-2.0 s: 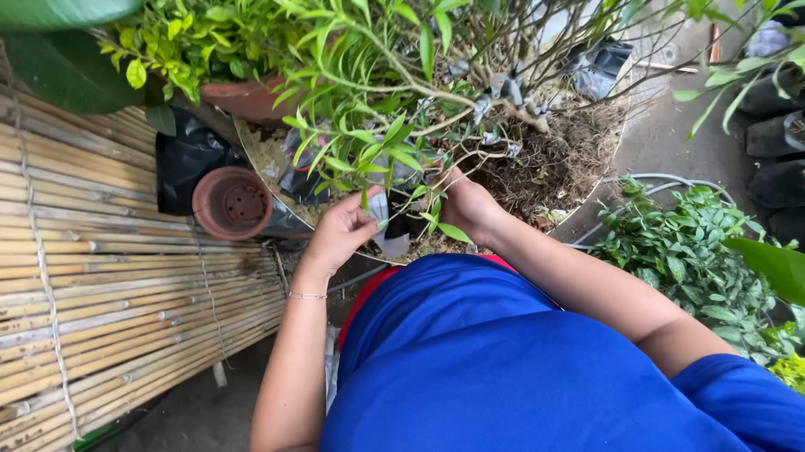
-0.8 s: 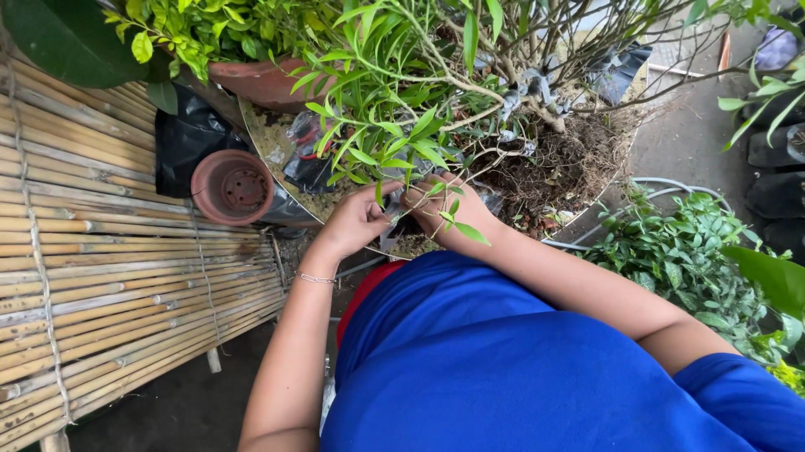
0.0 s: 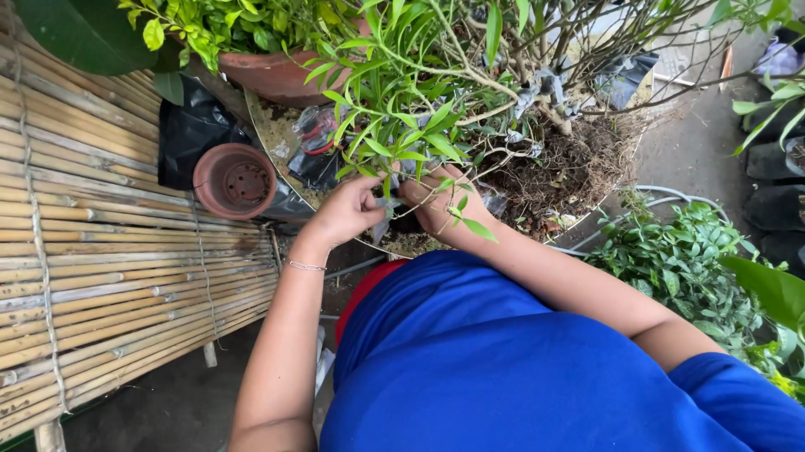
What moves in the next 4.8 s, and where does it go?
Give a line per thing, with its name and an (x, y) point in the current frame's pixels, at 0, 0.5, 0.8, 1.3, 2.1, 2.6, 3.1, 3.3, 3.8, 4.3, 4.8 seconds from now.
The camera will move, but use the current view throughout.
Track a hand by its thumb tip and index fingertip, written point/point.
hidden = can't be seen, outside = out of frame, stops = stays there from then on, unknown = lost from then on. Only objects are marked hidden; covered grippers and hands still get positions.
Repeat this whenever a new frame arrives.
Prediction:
clear plastic strip: (384, 211) (375, 199) (375, 199) (391, 150) (399, 163) (360, 207) (367, 211) (365, 205) (384, 201) (393, 210) (377, 203)
clump of dark soil: hidden hidden hidden hidden hidden hidden hidden hidden (415, 199) (398, 207) (381, 205)
left hand: (383, 214)/(388, 178) (370, 138)/(373, 124) (375, 154)/(362, 99) (380, 162)/(366, 138) (396, 165)/(400, 151) (357, 192)/(363, 185) (368, 208)/(374, 197) (364, 204)/(370, 193) (380, 205)/(389, 193) (382, 193)/(401, 199) (375, 200)/(388, 194)
right hand: (409, 202)/(402, 193) (425, 166)/(415, 148) (413, 162)/(411, 140) (406, 132)/(405, 117) (416, 141)/(418, 121) (411, 223)/(388, 213) (419, 217)/(397, 206) (420, 202)/(409, 193) (414, 201)/(403, 195) (422, 221)/(393, 211) (431, 214)/(413, 205)

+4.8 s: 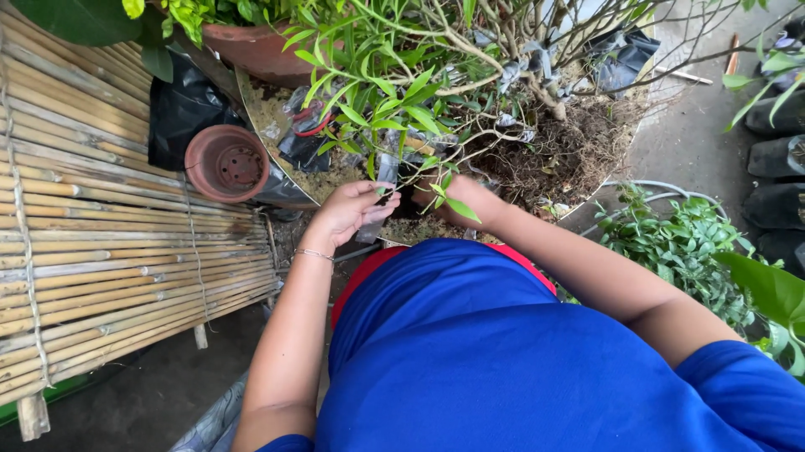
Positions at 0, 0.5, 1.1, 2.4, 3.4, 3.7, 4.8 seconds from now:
clear plastic strip: (380, 195) (378, 196) (391, 197) (379, 203) (502, 54) (461, 73) (441, 87)
clump of dark soil: (384, 197) (380, 195) (392, 196) (380, 202) (498, 2) (454, 52) (439, 56)
left hand: (378, 191)/(391, 186) (371, 183)/(386, 185) (383, 179)/(399, 182) (371, 197)/(386, 188) outside (437, 44)/(455, 27) (419, 29)/(434, 10)
right hand: (434, 206)/(416, 197) (431, 214)/(412, 203) (409, 204)/(393, 195) (415, 198)/(406, 187) unknown

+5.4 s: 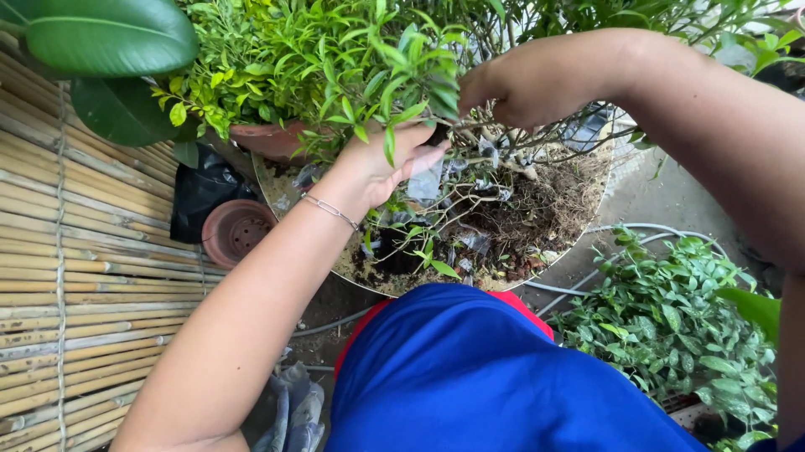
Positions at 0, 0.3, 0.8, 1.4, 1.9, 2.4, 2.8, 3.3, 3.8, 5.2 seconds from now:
clear plastic strip: (428, 163) (438, 155) (437, 160) (449, 155) (446, 149) (452, 141) (454, 141) (452, 132) (459, 128) (459, 141)
left hand: (430, 125)/(435, 110) (436, 125)/(444, 116) (434, 127)/(449, 127) (436, 108)/(450, 117) (440, 102)/(453, 106) (437, 115)/(447, 124) (443, 129)/(450, 137) (447, 142)/(442, 129) (446, 140)/(453, 116) (446, 136)/(450, 133)
right hand: (501, 120)/(469, 117) (508, 119)/(460, 104) (491, 108)/(464, 102) (485, 144)/(473, 127) (474, 163)/(477, 143) (483, 159)/(480, 142) (484, 159)/(476, 140) (498, 129)/(502, 120) (502, 107)/(505, 97) (496, 131)/(505, 126)

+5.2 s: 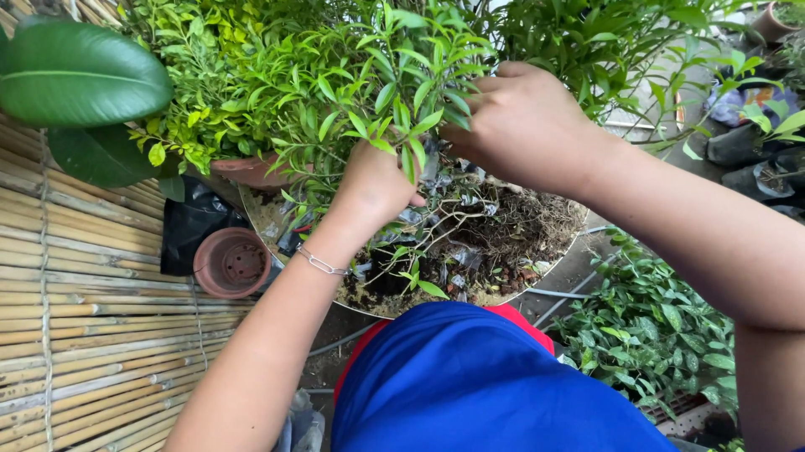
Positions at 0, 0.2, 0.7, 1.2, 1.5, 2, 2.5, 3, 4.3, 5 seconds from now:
clear plastic strip: (430, 157) (428, 154) (430, 148) (433, 148) (434, 152) (436, 133) (433, 140) (439, 144) (441, 141) (443, 159)
left hand: (418, 153)/(422, 150) (416, 154)/(424, 153) (423, 151)/(427, 147) (421, 152)/(424, 134) (407, 151)/(408, 146) (416, 148)/(403, 133) (420, 143)/(411, 153) (433, 151)/(421, 128) (448, 211)/(436, 192) (438, 163)/(429, 155)
right hand: (463, 145)/(472, 140) (472, 152)/(462, 151) (469, 153)/(448, 141) (475, 149)/(455, 135) (484, 164)/(466, 155) (471, 138)/(468, 129) (466, 140)/(454, 127) (467, 146)/(452, 134) (460, 145)/(442, 136) (463, 157)/(452, 156)

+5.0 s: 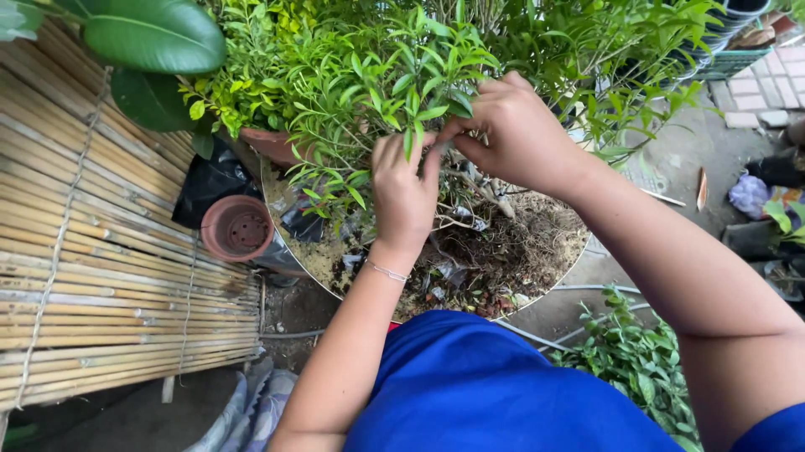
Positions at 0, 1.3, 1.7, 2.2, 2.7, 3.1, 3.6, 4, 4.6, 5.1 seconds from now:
clear plastic strip: (441, 146) (441, 132) (443, 139) (437, 131) (438, 123) (442, 135) (448, 137) (443, 139) stops
left hand: (437, 150)/(430, 140) (434, 149)/(435, 149) (434, 149)/(440, 143) (430, 137)/(427, 130) (434, 141)/(429, 143) (451, 146)/(445, 150) (441, 147)/(434, 139) (439, 152)/(435, 148) (435, 146)/(428, 142) (429, 149)/(426, 144)
right hand: (458, 147)/(448, 144) (456, 118)/(460, 104) (445, 120)/(452, 106) (448, 134)/(454, 113) (451, 125)/(448, 120) (451, 130)/(451, 112) (464, 131)/(453, 126) (467, 127)/(456, 125) (455, 145)/(461, 132) (461, 148)/(469, 141)

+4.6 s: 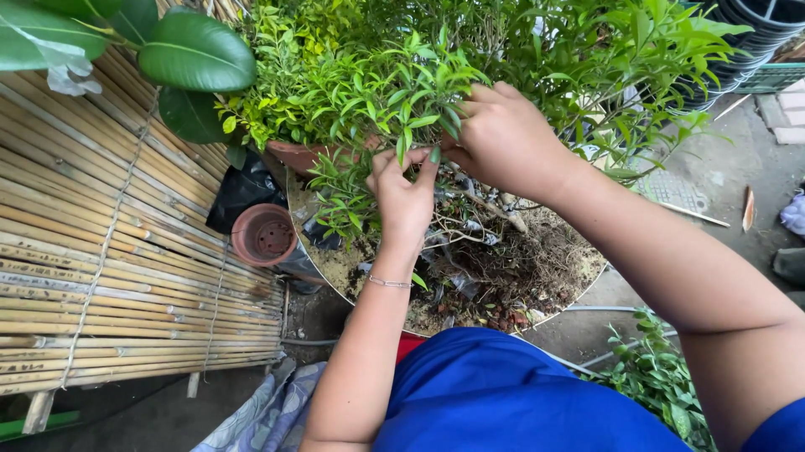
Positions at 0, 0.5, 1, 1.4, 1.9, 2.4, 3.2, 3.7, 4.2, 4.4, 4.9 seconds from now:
right hand: (454, 158)/(459, 146) (459, 160)/(467, 154) (465, 143)/(477, 142) (474, 139)/(500, 143) (471, 139)/(484, 124) (470, 140)/(459, 141) (451, 128)/(467, 121) (451, 136)/(464, 124) (479, 162)/(471, 157) (468, 159)/(462, 152) (461, 152)/(468, 148)

